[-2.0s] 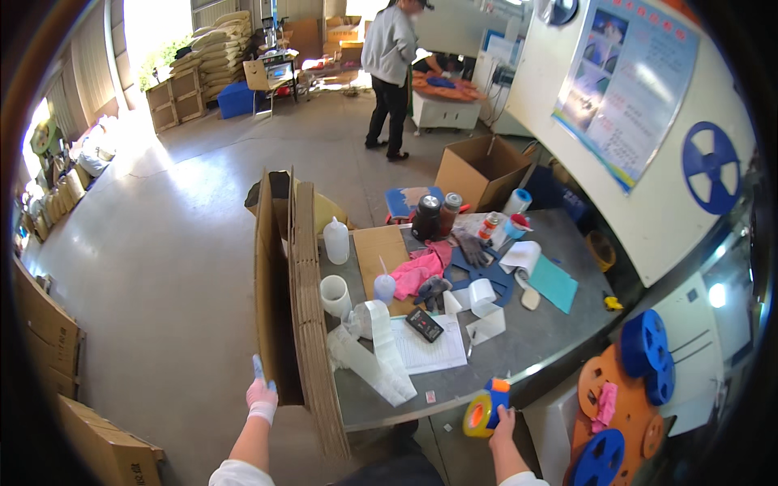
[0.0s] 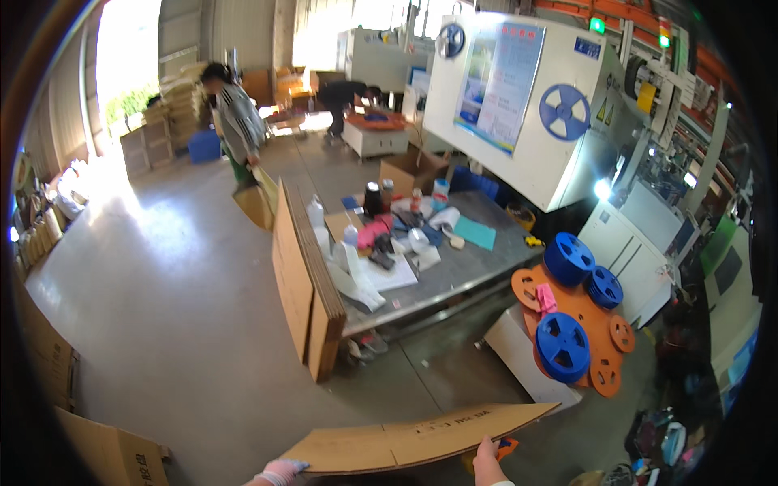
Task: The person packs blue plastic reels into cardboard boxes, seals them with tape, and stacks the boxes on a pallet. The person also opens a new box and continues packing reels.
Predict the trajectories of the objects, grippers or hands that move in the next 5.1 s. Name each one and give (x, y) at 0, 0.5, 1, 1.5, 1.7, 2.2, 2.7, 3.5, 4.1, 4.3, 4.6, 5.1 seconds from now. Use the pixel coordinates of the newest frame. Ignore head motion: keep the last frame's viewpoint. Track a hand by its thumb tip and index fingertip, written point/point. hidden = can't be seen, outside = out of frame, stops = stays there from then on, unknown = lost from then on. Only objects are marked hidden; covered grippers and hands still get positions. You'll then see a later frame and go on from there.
orange and blue tape dispenser: (496, 452) (495, 463) (524, 463) (538, 459) (544, 450) (534, 432) (491, 410) (555, 336) (482, 403) (468, 404) (461, 412) (461, 412)
brown cardboard box: (413, 441) (423, 445) (429, 446) (428, 439) (439, 421) (449, 420) (438, 425) (447, 402) (439, 413) (437, 411) (432, 402) (430, 405)
left hand: (301, 471)/(306, 467) (317, 481)/(320, 469) (308, 459)/(318, 444) (317, 419)/(321, 402) (350, 400)/(348, 386) (391, 423)/(384, 403) (399, 427)/(386, 419) (396, 380)/(381, 373) (394, 385)/(386, 383) (396, 382)/(386, 378) (411, 389)/(404, 381) (441, 399)/(447, 405)
right hand: (487, 435)/(496, 441) (514, 448)/(504, 448) (503, 456)/(516, 454) (509, 462)/(530, 449) (514, 466)/(532, 446) (504, 454)/(519, 432) (488, 428)/(477, 423) (553, 346)/(563, 327) (491, 404)/(491, 397) (482, 393)/(475, 399) (473, 403)/(471, 410) (473, 403)/(471, 411)

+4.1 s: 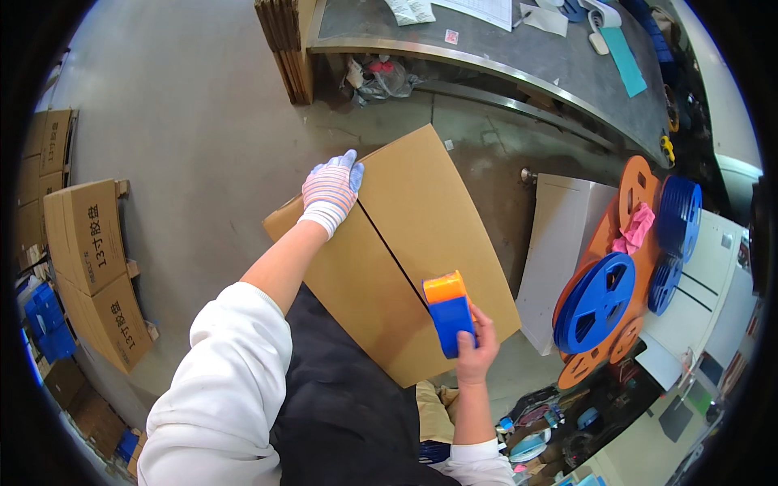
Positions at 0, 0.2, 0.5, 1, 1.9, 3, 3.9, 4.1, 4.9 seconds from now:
orange and blue tape dispenser: (451, 313) (426, 310) (414, 299) (416, 299) (399, 257) (494, 411) (470, 342) (477, 349) (417, 412)
brown cardboard box: (395, 255) (393, 252) (387, 242) (383, 242) (383, 242) (426, 269) (427, 265) (402, 250) (354, 306)
left hand: (356, 168)/(349, 155) (361, 165)/(352, 148) (368, 198)/(368, 176) (396, 260)/(400, 274) (332, 136)/(327, 144) (356, 149)/(355, 121) (437, 306)/(457, 285) (438, 304)/(460, 287) (285, 176)/(294, 183)
right hand: (457, 332)/(472, 308) (458, 319)/(447, 297) (436, 307)/(433, 298) (438, 308)/(431, 299) (394, 274)/(413, 266) (491, 420)/(503, 413) (466, 344)/(464, 347) (469, 344)/(463, 347) (406, 397)/(407, 395)

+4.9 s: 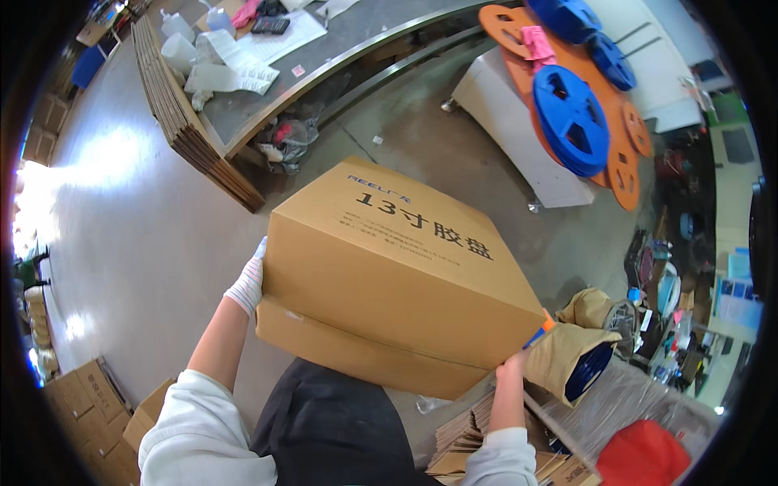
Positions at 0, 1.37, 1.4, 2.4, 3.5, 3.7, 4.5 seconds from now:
orange and blue tape dispenser: (539, 333) (334, 66) (330, 65) (297, 40) stops
brown cardboard box: (395, 279) (387, 78) (387, 78) (439, 86) (411, 115) stops
stack of blue plastic reels: (571, 120) (571, 120) (571, 120) (558, 137) (598, 122) (598, 110) (624, 84)
left hand: (272, 233)/(286, 239) (358, 177)/(336, 187) (368, 172)/(345, 182) (354, 167)/(335, 157) (371, 208)/(342, 212) (436, 163)/(413, 166) (606, 68)/(587, 47)
right hand: (517, 328)/(519, 328) (321, 70)/(332, 68) (315, 60)/(326, 60) (556, 191)/(558, 167) (675, 119)/(661, 117) (677, 112)/(669, 111) (692, 92)/(682, 98)

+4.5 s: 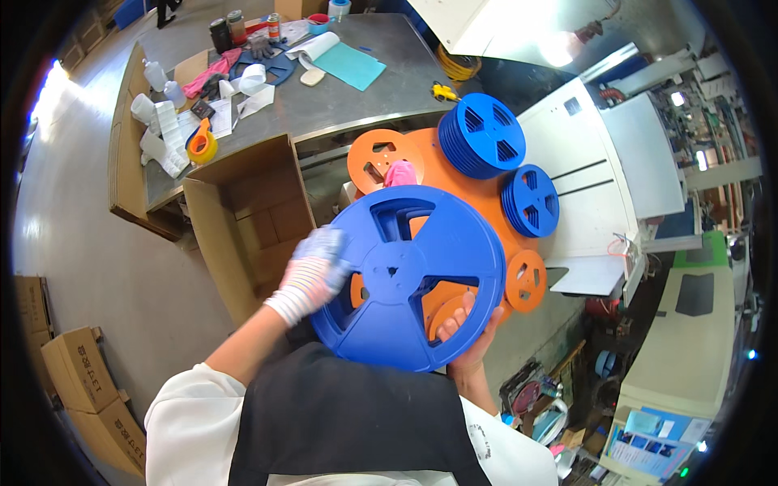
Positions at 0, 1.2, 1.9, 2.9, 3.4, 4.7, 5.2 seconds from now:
stack of blue plastic reels: (401, 275) (416, 272) (434, 265) (413, 241) (347, 209) (350, 222) (368, 241)
blue plastic reel: hidden (254, 216) (212, 203) (238, 208) (337, 222) (333, 223) (309, 225)
left hand: (348, 265)/(341, 238) (234, 244)/(290, 236) (185, 232)/(236, 207) (245, 236)/(261, 211) (342, 260)/(347, 219) (314, 243)/(308, 215) (293, 244)/(296, 206)
right hand: (508, 309)/(472, 315) (476, 293)/(458, 270) (518, 344)/(502, 310) (512, 319)/(486, 275) (351, 302)/(364, 251) (381, 283)/(383, 255) (421, 292)/(418, 263)

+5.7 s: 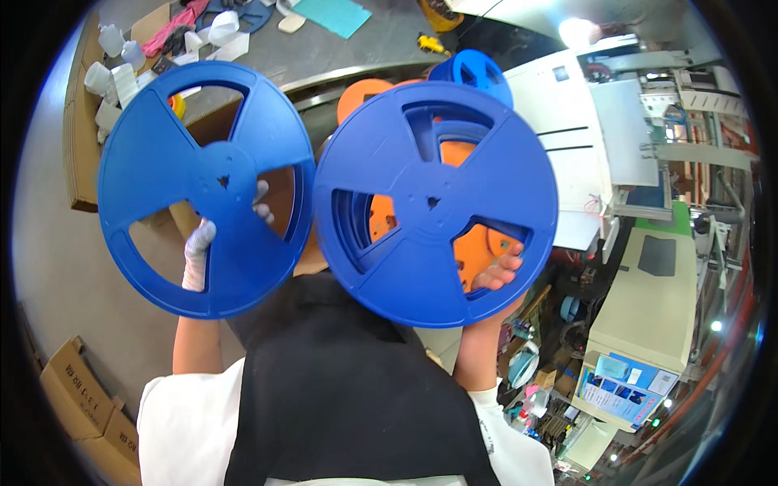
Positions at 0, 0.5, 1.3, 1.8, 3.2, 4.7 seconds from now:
stack of blue plastic reels: (434, 203) (422, 178) (470, 209) (470, 204) (468, 243) (286, 178)
blue plastic reel: (213, 186) (371, 191) (266, 169) (217, 186) (296, 181) hidden
left hand: (215, 222)/(248, 176) (384, 231)/(361, 174) (241, 197)/(302, 188) (198, 222)/(247, 179) (275, 209)/(340, 195) (288, 215)/(327, 202)
right hand: (525, 274)/(515, 243) (408, 299)/(407, 236) (562, 286)/(538, 250) (558, 276)/(544, 250) (550, 274)/(525, 252) (238, 317)/(234, 242)

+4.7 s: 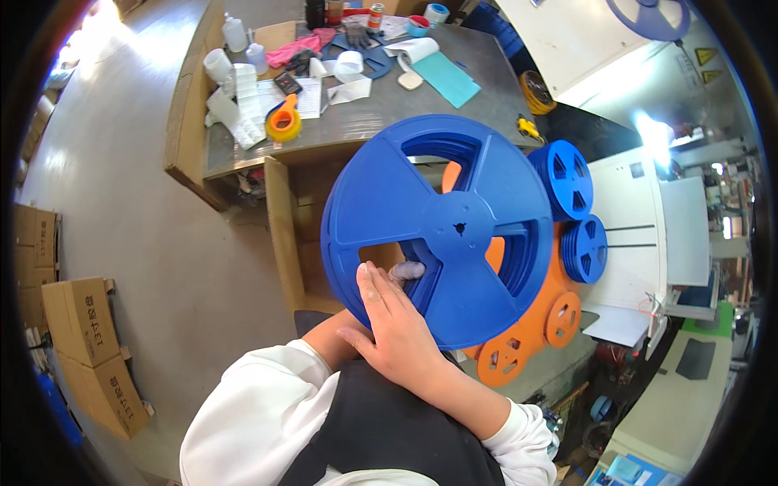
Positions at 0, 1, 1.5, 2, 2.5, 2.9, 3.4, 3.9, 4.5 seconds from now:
stack of blue plastic reels: (444, 231) (334, 221) (380, 232) (380, 234) stops
tall stack of blue plastic reels: (563, 180) (563, 180) (563, 180) (557, 178) (561, 192) (550, 196) (505, 263) (500, 309) (526, 316)
left hand: (414, 260)/(446, 257) (330, 253)/(347, 253) (353, 249)/(360, 260) (346, 263)/(348, 269) (321, 357)/(314, 356) (314, 327)/(317, 332) (338, 273)/(340, 265) (487, 313)/(497, 270) (459, 294)/(455, 271)
right hand: (341, 330)/(364, 267) (357, 278)/(355, 256) (369, 286)/(369, 276) (542, 159)/(554, 164) (515, 189)/(522, 189) (519, 208)/(522, 204) (573, 308)/(563, 298) (563, 377)/(551, 367) (581, 375)/(568, 360)

